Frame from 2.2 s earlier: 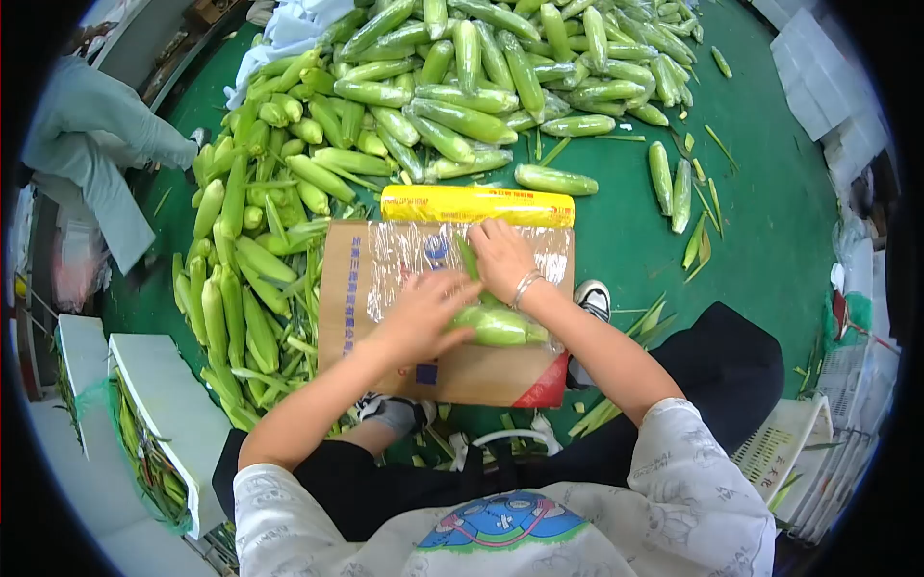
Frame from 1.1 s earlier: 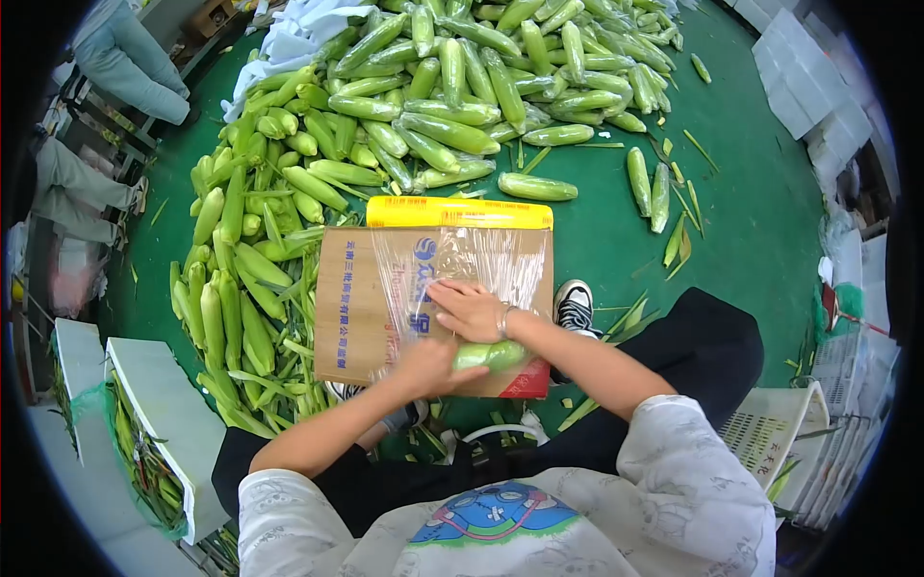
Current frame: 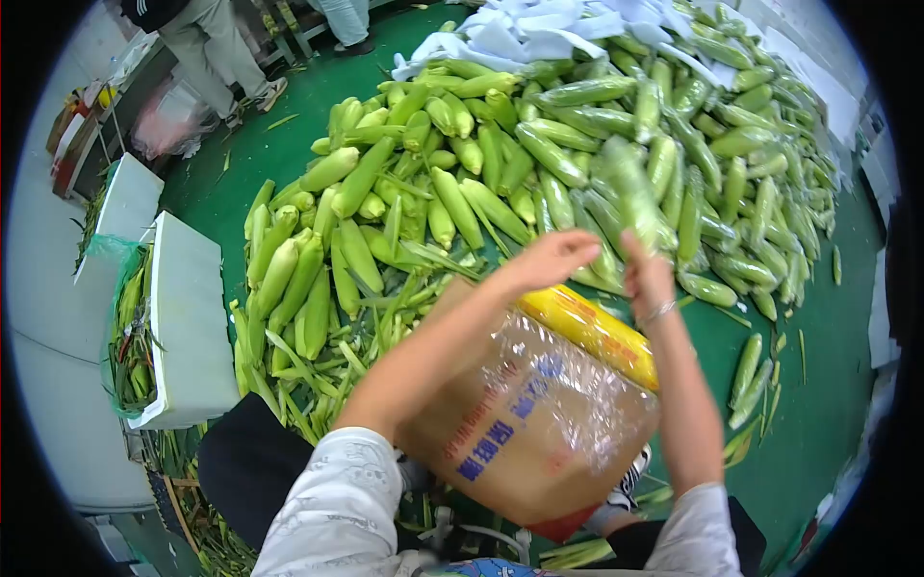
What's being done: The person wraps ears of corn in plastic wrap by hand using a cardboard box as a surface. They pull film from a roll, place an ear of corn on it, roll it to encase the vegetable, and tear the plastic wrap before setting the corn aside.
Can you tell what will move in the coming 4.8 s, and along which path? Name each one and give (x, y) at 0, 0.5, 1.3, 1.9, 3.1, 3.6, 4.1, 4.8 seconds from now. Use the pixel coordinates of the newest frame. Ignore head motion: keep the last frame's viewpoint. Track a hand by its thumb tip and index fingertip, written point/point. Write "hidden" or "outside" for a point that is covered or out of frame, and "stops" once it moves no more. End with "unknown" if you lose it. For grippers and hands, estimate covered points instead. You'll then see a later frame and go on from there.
green ear of corn with thin leaf tip: hidden (380, 174) (554, 429) (510, 452) (430, 559) (444, 390) (684, 167) hidden
green ear of corn: hidden hidden hidden hidden hidden hidden (286, 256) (569, 429)
left hand: (581, 240)/(578, 234) (374, 182)/(379, 204) (509, 427)/(556, 396) (490, 447)/(483, 445) (452, 546)/(428, 547) (450, 298)/(457, 310) (288, 275)/(269, 263) (558, 445)/(600, 424)
right hand: (630, 228)/(636, 253) (625, 377)/(634, 359) (588, 437)/(599, 430) (502, 480)/(530, 445) (524, 466)/(535, 427) (446, 418)/(438, 408) (674, 168)/(669, 173) (627, 472)/(631, 471)

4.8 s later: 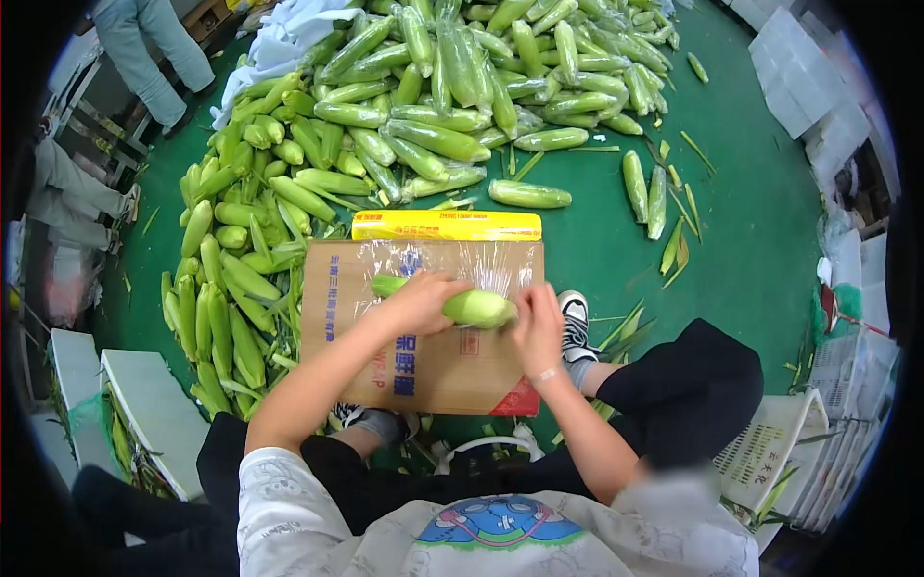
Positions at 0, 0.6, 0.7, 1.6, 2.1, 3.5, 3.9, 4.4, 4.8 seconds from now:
green ear of corn: (448, 301) (418, 293) (406, 328) (470, 364) (402, 423) hidden hidden hidden hidden
green ear of corn: hidden hidden hidden hidden hidden (423, 256) (446, 307) (430, 310) (432, 371)
left hand: (449, 320)/(473, 284) (334, 303)/(329, 323) (334, 293)/(333, 311) (466, 382)/(443, 360) (394, 427)/(388, 427) (416, 277)/(409, 232) (449, 325)/(464, 285) (339, 314)/(331, 328) (429, 340)/(429, 330)
right hand: (518, 308)/(518, 304) (442, 323)/(451, 273) (430, 360)/(438, 313) (434, 331)/(428, 301) (418, 365)/(422, 366) (508, 333)/(514, 314) (493, 303)/(489, 290) (451, 329)/(464, 289) (452, 362)/(468, 345)

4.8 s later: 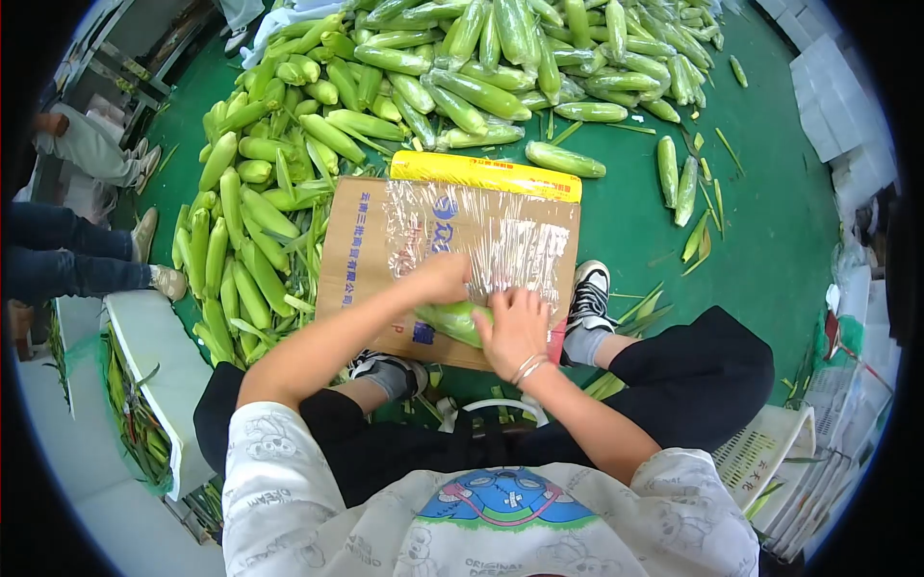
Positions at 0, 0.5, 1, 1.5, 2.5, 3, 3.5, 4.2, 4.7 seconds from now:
green ear of corn: (456, 320) (489, 271) (406, 416) (403, 409) outside hidden hidden hidden hidden
green ear of corn: hidden hidden hidden hidden (248, 168) (269, 156) (471, 142) (462, 261) (467, 231)
left hand: (457, 288)/(457, 278) (468, 286)/(468, 244) (417, 395)/(397, 423) (404, 420)/(371, 407) (258, 153)/(246, 165) (279, 169)/(272, 170) (437, 180)/(434, 132) (430, 277)/(465, 237) (370, 286)/(355, 293)
right hand: (480, 313)/(498, 297) (461, 236)/(455, 233) (441, 311)/(439, 270) (441, 391)/(440, 389) (385, 49)/(402, 33) (525, 267)/(526, 260) (516, 329)/(527, 298) (491, 246)/(499, 237) (477, 270)/(496, 226)

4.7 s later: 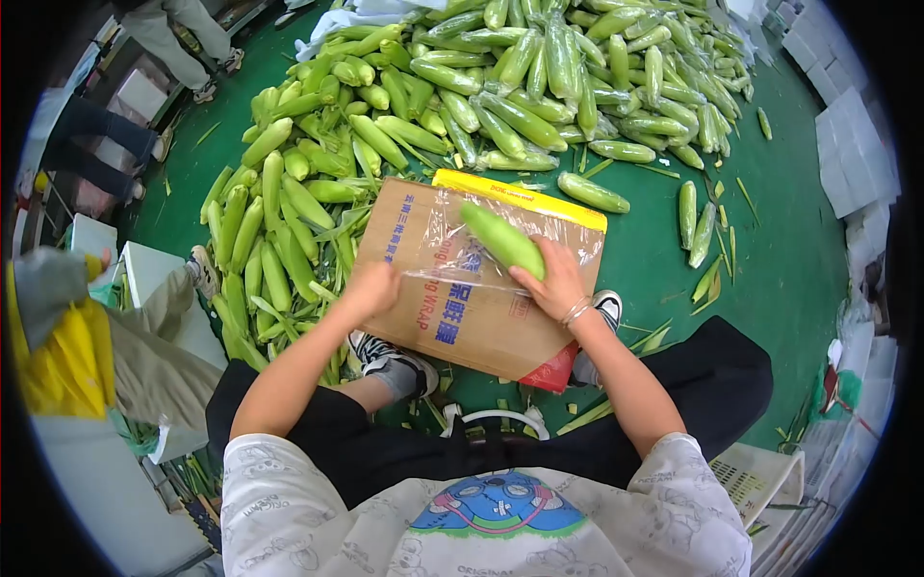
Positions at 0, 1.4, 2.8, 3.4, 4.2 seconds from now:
green ear of corn: (504, 241) (432, 447) hidden hidden hidden
green ear of corn: hidden hidden (304, 208) (509, 267) (485, 270)
left hand: (403, 281)/(388, 285) (473, 397)/(441, 425) (323, 210)/(296, 218) (489, 259)/(526, 241) (405, 274)/(390, 275)
right hand: (508, 277)/(530, 240) (465, 307)/(468, 268) (525, 167)/(523, 162) (571, 332)/(568, 324) (499, 301)/(509, 260)

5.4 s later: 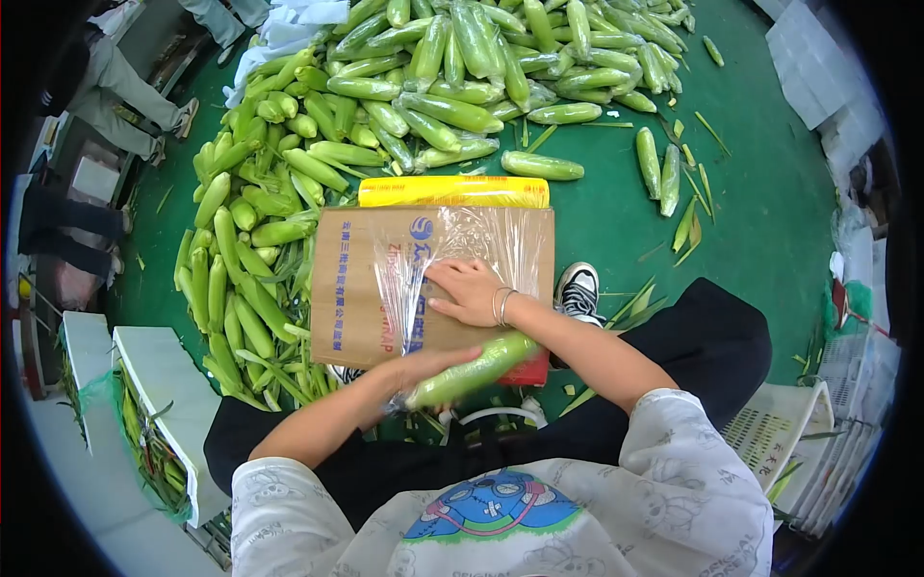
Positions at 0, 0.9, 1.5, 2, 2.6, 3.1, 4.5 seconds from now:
green ear of corn: (469, 371) (312, 202) hidden hidden hidden hidden hidden
green ear of corn: (282, 231) (282, 231) (265, 248) (470, 268) (424, 263) (438, 344) (304, 335)
left hand: (480, 367)/(470, 379) (311, 206)/(299, 204) (259, 235)/(265, 238) (430, 271)/(450, 230) (360, 285)/(347, 289) (449, 309)/(440, 298) (261, 313)/(256, 310)
right hand: (434, 301)/(426, 270) (318, 235)/(332, 239) (477, 237)/(489, 217) (540, 296)/(536, 291) (444, 295)/(459, 249) (457, 309)/(477, 291) (366, 288)/(365, 304)

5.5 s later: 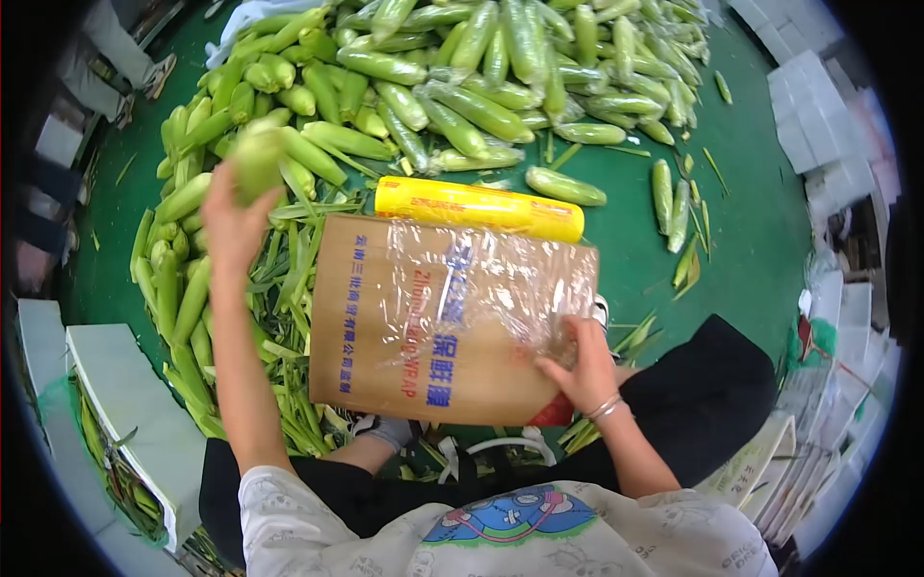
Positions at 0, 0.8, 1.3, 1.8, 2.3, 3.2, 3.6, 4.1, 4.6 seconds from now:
green ear of corn: (256, 162) (497, 292) (476, 401) (517, 326) (477, 499) hidden hidden hidden hidden
pale green ear of corn: (183, 198) (183, 198) (183, 198) (183, 198) (183, 198) (192, 194) (207, 153) (506, 329) (516, 315)
left hand: (275, 198)/(248, 166) (455, 355)/(437, 328) (488, 359)/(473, 359) (503, 347)/(497, 299) (480, 500)/(448, 495) (178, 195)/(185, 219) (219, 168)/(207, 161) (470, 335)/(505, 303) (393, 351)/(380, 355)
right hand: (556, 344)/(568, 322) (517, 317)/(533, 279) (483, 416)/(492, 381) (492, 298)/(484, 292) (487, 364)/(478, 334) (446, 31)/(455, 21) (549, 367)/(560, 328) (570, 339)/(574, 330) (515, 336)/(528, 299)

